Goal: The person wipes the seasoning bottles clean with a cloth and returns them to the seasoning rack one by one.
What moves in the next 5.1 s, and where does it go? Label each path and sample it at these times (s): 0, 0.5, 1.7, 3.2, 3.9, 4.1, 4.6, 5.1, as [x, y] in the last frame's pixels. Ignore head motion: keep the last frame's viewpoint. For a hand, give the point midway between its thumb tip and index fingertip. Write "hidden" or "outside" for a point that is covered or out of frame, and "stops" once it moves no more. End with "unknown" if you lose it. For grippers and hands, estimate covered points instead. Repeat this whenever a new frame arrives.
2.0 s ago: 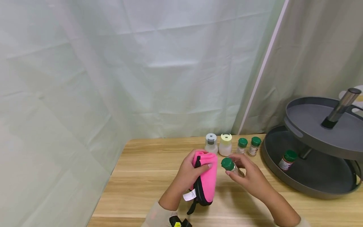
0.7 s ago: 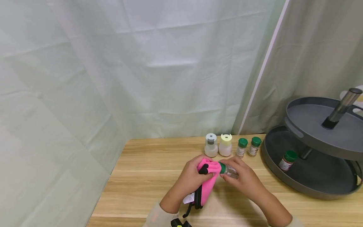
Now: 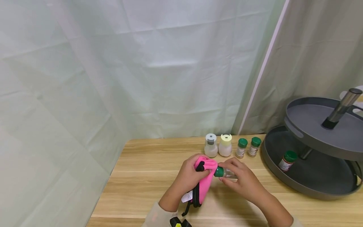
pink cloth with black trim: [204, 179] [203, 180] [204, 180] [205, 180] [204, 179] [206, 179] [211, 174] [212, 174]
green-capped bottle of pale seasoning: [226, 173] [228, 169] [226, 172] [227, 172] [229, 169] [229, 166] [231, 176] [230, 176]
left hand: [205, 165] [205, 167] [205, 166] [206, 167] [205, 166] [206, 165] [210, 165] [213, 167]
right hand: [213, 173] [216, 170] [213, 172] [213, 172] [216, 168] [217, 165] [220, 162] [221, 161]

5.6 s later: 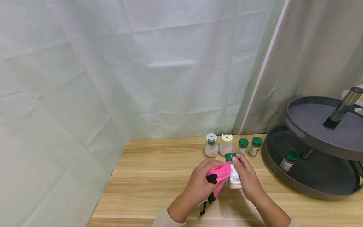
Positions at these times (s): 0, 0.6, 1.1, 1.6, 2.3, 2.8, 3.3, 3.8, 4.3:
pink cloth with black trim: [217, 179] [220, 182] [213, 177] [218, 181] [220, 185] [212, 177] [220, 186] [218, 185] [211, 176]
left hand: [220, 173] [223, 176] [213, 166] [219, 174] [221, 177] [212, 166] [223, 179] [220, 176] [210, 165]

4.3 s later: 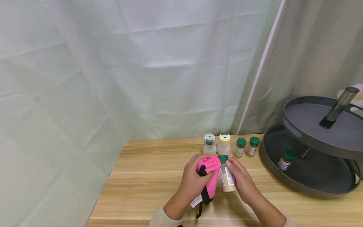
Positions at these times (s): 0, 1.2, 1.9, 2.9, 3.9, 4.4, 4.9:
pink cloth with black trim: [209, 177] [212, 180] [216, 185] [212, 180] [221, 190] [215, 182] [210, 177]
green-capped bottle of pale seasoning: [226, 174] [229, 173] [232, 171] [229, 174] [234, 169] [229, 171] [226, 170]
left hand: [208, 165] [212, 169] [218, 176] [212, 169] [224, 185] [216, 173] [210, 166]
right hand: [219, 161] [221, 160] [224, 158] [221, 161] [229, 157] [221, 159] [219, 160]

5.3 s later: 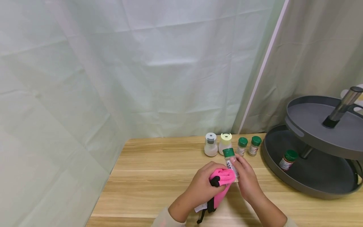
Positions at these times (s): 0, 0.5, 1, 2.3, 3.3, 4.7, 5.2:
pink cloth with black trim: [220, 186] [220, 184] [217, 180] [218, 184] [213, 180] [215, 182] [210, 178]
green-capped bottle of pale seasoning: [231, 165] [238, 158] [235, 155] [236, 156] [234, 159] [235, 158] [243, 159]
left hand: [222, 178] [219, 173] [212, 163] [208, 163] [204, 159] [206, 160] [200, 158]
right hand: [226, 155] [236, 152] [230, 153] [228, 155] [227, 158] [227, 157] [235, 155]

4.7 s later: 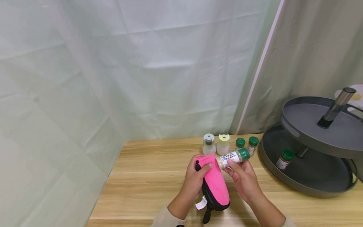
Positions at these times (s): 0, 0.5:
green-capped bottle of pale seasoning: [233, 158] [240, 159]
right hand: [225, 157] [233, 155]

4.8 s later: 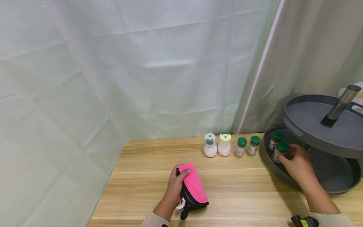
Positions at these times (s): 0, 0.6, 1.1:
right hand: [280, 151] [255, 145] [248, 139]

